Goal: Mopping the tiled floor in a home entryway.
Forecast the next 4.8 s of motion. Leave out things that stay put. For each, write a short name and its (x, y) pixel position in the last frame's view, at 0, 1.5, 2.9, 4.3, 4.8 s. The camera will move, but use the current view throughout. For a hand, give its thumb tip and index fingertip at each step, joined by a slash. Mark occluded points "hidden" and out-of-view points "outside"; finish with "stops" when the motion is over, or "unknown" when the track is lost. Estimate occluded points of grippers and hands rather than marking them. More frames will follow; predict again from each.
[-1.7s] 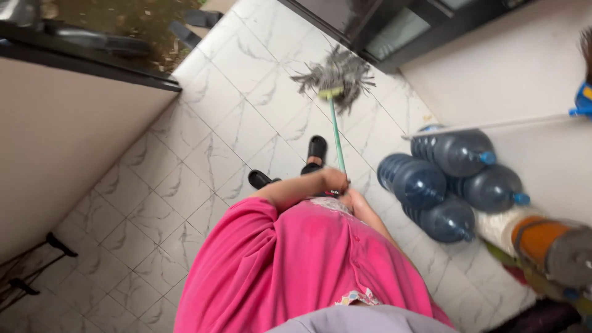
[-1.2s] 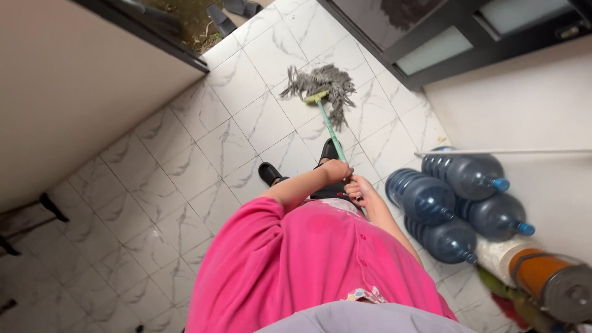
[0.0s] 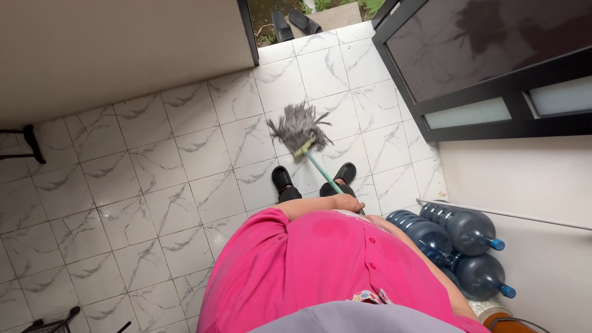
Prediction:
gray string mop with green handle: (309, 154) (252, 159) (254, 115) (320, 72) (357, 84)
left hand: (356, 214)/(356, 208) (321, 198)/(320, 196) (305, 173)/(305, 173) (330, 138)/(333, 134) (361, 155)/(367, 150)
right hand: (361, 220)/(355, 225) (326, 199)/(325, 206) (306, 176)/(305, 182) (335, 136)/(339, 142) (366, 153)/(369, 162)

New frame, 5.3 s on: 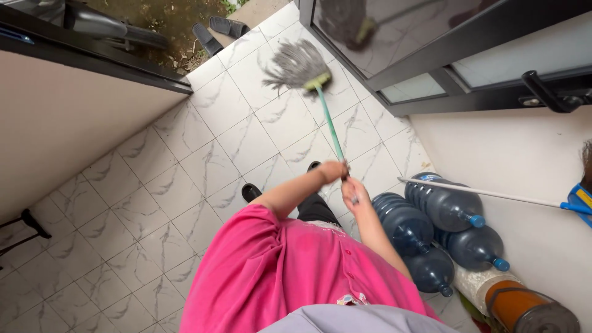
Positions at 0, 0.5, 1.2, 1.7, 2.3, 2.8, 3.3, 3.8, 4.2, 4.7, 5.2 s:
gray string mop with green handle: (322, 96) (329, 108) (353, 145) (338, 152) (276, 140) (277, 191) (246, 170) (235, 181) (236, 194) (204, 192) (223, 206)
left hand: (342, 175)/(345, 171) (354, 185)/(354, 180) (347, 217)/(355, 215) (353, 229)/(355, 227) (321, 208)/(320, 205) (319, 231)/(319, 228) (307, 218)/(304, 217) (288, 217)/(289, 217) (301, 231)/(306, 226) (267, 215)/(267, 214) (278, 234)/(282, 229)
right hand: (349, 177)/(354, 186) (357, 184)/(360, 189) (350, 221)/(352, 226) (355, 238)/(349, 237) (321, 208)/(331, 213) (321, 247)/(323, 254) (306, 223)/(301, 227) (289, 221)/(299, 226) (303, 231)/(306, 236) (270, 217)/(278, 218) (288, 225)/(290, 230)

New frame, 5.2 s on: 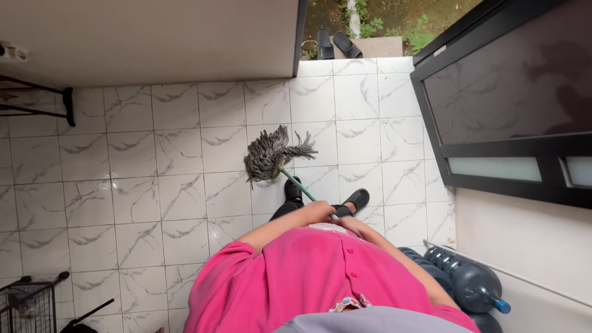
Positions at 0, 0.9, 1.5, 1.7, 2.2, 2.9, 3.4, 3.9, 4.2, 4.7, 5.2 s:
gray string mop with green handle: (285, 172) (297, 141) (324, 162) (328, 155) (342, 120) (362, 101) (395, 138) (414, 111) (419, 144) (435, 146) (434, 161)
left hand: (330, 220)/(336, 218) (326, 191)/(325, 191) (350, 226)/(352, 226) (347, 218)/(350, 218) (353, 191)/(354, 190) (364, 164)/(364, 163) (383, 207)/(392, 206) (409, 184)/(412, 185) (406, 216)/(411, 218) (419, 225)/(417, 223) (414, 229)/(415, 229)
right hand: (333, 220)/(331, 226) (326, 194)/(333, 203) (352, 227)/(354, 232) (349, 223)/(347, 226) (356, 191)/(357, 196) (368, 163)/(371, 167) (388, 211)/(395, 221) (410, 186)/(414, 194) (414, 216)/(417, 226) (429, 225)/(433, 237) (417, 229)/(422, 239)

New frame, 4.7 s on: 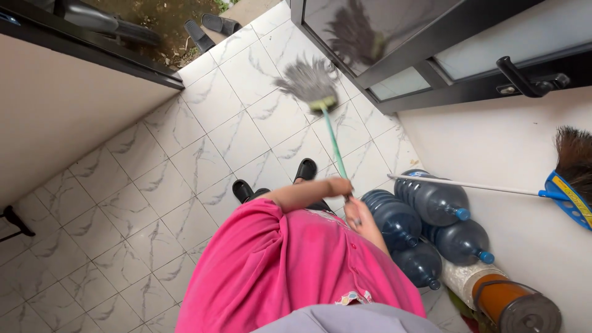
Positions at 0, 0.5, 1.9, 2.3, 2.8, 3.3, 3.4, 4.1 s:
gray string mop with green handle: (327, 115) (335, 128) (318, 166) (264, 133) (262, 176) (225, 156) (235, 172) (195, 169)
left hand: (348, 196)/(347, 195) (345, 203)/(347, 201) (344, 226)/(346, 222) (302, 197)/(304, 195) (302, 223)/(304, 220) (282, 209)/(283, 208) (294, 223)/(295, 221) (265, 209)/(264, 207)
right hand: (351, 197)/(357, 209) (345, 203)/(352, 212) (339, 221)/(333, 229) (305, 199)/(314, 204) (297, 237)/(296, 232) (285, 209)/(283, 214) (294, 225)/(290, 229) (262, 212)/(275, 215)

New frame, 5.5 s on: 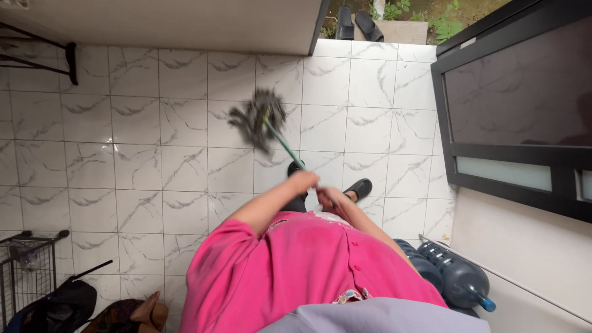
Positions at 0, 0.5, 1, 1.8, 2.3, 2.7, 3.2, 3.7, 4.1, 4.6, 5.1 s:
gray string mop with green handle: (273, 130) (296, 146) (296, 99) (321, 112) (352, 159) (357, 111) (384, 160) (386, 116) (399, 116) (417, 121) (420, 116)
left hand: (315, 185)/(314, 185) (338, 208)/(337, 207) (327, 167)/(325, 167) (341, 183)/(339, 183) (361, 226)/(361, 225) (362, 182)/(361, 182) (380, 229)/(382, 228) (373, 197)/(381, 197) (389, 185)/(393, 186) (400, 203)/(400, 200) (401, 186)/(402, 186)
right hand: (313, 190)/(316, 195) (342, 211)/(346, 216) (327, 168)/(330, 175) (344, 185)/(345, 190) (360, 232)/(352, 235) (368, 181)/(369, 185) (383, 214)/(387, 224) (384, 200)/(388, 208) (398, 186)/(400, 192) (404, 204)/(407, 214) (406, 188)/(407, 196)

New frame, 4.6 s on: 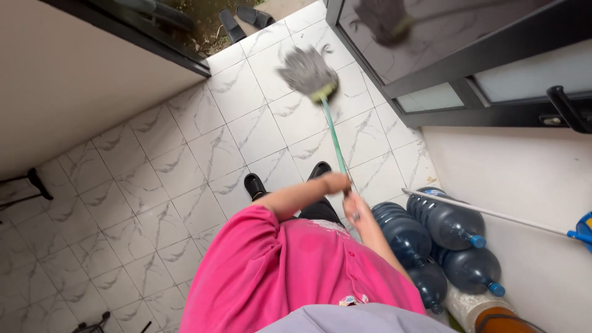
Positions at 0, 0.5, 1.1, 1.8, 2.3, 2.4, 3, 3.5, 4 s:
gray string mop with green handle: (326, 105) (327, 97) (380, 162) (380, 181) (357, 176) (341, 175) (330, 156) (290, 143) (270, 180)
left hand: (346, 192)/(346, 188) (343, 172)/(346, 171) (359, 223)/(366, 224) (360, 243)/(365, 241) (346, 246)/(350, 242) (345, 243)/(347, 239) (336, 227)/(338, 224) (317, 213)/(318, 209) (312, 235)/(311, 235)
right hand: (350, 191)/(355, 201) (348, 174)/(351, 182) (360, 225)/(363, 232) (369, 240)/(368, 247) (352, 245)/(347, 250) (348, 243)/(341, 252) (336, 231)/(334, 237) (316, 214)/(318, 220) (314, 244)/(310, 245)

